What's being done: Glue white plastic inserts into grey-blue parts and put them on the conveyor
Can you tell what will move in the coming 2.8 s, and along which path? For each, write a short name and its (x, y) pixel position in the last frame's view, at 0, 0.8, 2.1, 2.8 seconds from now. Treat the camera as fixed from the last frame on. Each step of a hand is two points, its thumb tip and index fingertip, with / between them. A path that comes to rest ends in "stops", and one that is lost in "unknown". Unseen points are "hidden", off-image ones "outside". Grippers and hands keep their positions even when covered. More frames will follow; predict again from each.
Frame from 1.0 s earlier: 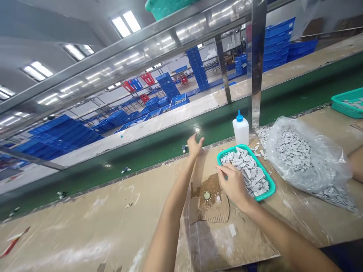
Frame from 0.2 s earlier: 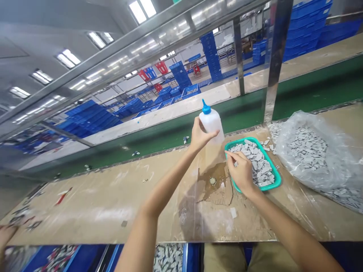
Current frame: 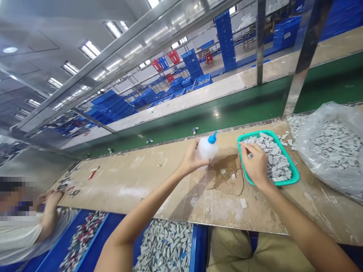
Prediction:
white glue bottle with blue nozzle: (207, 149) (194, 178) (194, 148) (268, 114)
left hand: (210, 159)/(203, 143) (193, 186)/(198, 169) (200, 154)/(191, 144) (271, 121)/(260, 106)
right hand: (243, 147)/(237, 144) (241, 147)/(237, 144) (240, 149)/(234, 147) (240, 166)/(235, 168)

